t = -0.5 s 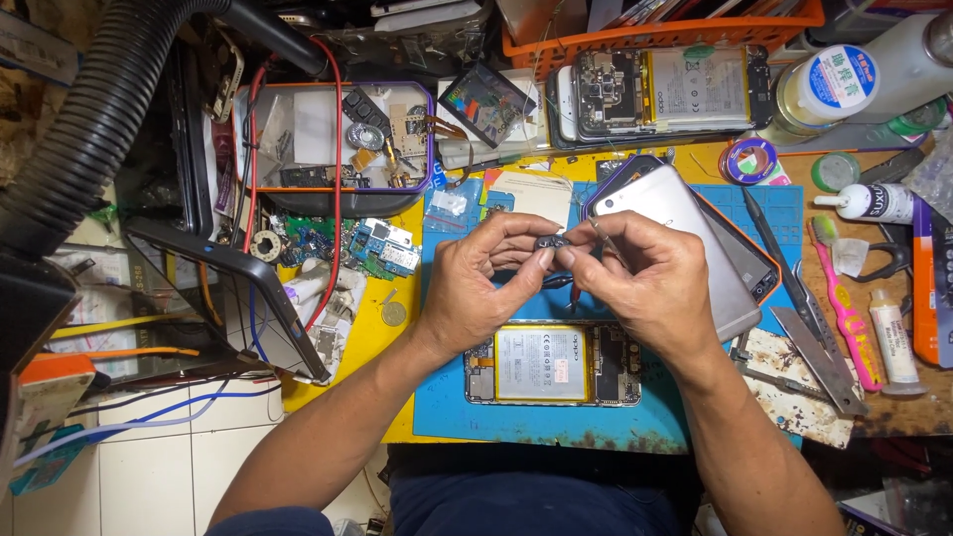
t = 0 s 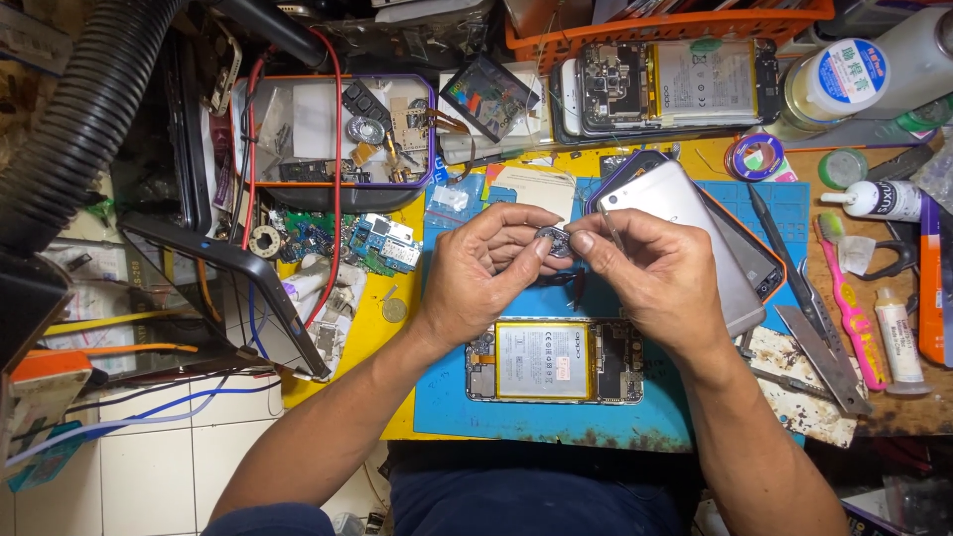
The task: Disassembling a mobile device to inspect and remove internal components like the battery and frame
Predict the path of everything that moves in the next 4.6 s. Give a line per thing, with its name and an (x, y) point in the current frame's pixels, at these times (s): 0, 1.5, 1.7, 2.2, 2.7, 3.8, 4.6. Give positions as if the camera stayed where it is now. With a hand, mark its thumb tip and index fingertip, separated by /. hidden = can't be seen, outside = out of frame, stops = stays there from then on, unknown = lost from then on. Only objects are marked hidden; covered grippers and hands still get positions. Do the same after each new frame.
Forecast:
thin metal tweezers: (614, 234) (610, 242) (610, 244) (610, 245) (610, 243) (586, 241) (603, 239)
right hand: (577, 234)/(573, 229) (569, 252)/(570, 239) (569, 246)/(568, 238) (576, 242)/(571, 237) (578, 241)/(576, 243) (568, 248)/(576, 246) (575, 241)/(576, 237)

